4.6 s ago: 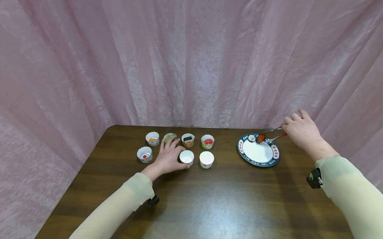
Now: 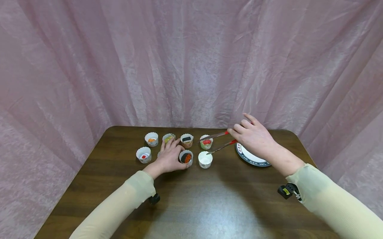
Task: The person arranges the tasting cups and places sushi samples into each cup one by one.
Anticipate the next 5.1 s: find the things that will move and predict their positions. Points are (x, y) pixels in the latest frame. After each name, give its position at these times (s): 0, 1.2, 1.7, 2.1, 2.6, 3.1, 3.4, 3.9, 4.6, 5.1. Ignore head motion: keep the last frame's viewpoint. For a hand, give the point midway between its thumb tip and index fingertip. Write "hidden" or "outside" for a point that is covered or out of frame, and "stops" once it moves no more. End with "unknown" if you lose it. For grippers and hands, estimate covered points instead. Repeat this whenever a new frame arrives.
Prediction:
metal tongs with red handles: (220, 141) (246, 139) (259, 139) (268, 138) (271, 138) (269, 139) (268, 139) stops
left hand: (185, 158) (180, 154) (188, 156) (195, 157) (199, 157) (200, 157) (200, 157) (201, 158) stops
right hand: (233, 132) (259, 133) (272, 135) (279, 137) (281, 141) (277, 142) (276, 142) stops

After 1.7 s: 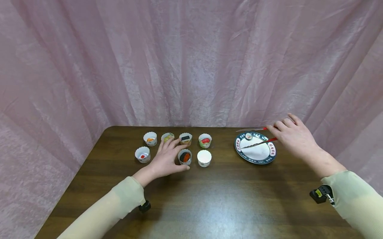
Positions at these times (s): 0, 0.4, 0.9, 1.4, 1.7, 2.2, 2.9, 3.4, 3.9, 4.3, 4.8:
metal tongs with red handles: (258, 137) (267, 136) (270, 136) (267, 136) (266, 137) (266, 137) (265, 139) (264, 139) (259, 138) (246, 141) (229, 149)
round white and green sushi roll: (248, 136) (248, 136) (248, 136) (248, 136) (248, 136) (248, 136) (248, 136) (246, 136) (240, 135) (225, 141) (209, 152)
left hand: (187, 155) (194, 156) (198, 156) (199, 156) (199, 156) (200, 157) stops
right hand: (270, 133) (278, 135) (279, 139) (276, 140) (274, 140) (274, 142) (274, 143) (273, 142) (270, 140) (256, 142) (240, 146)

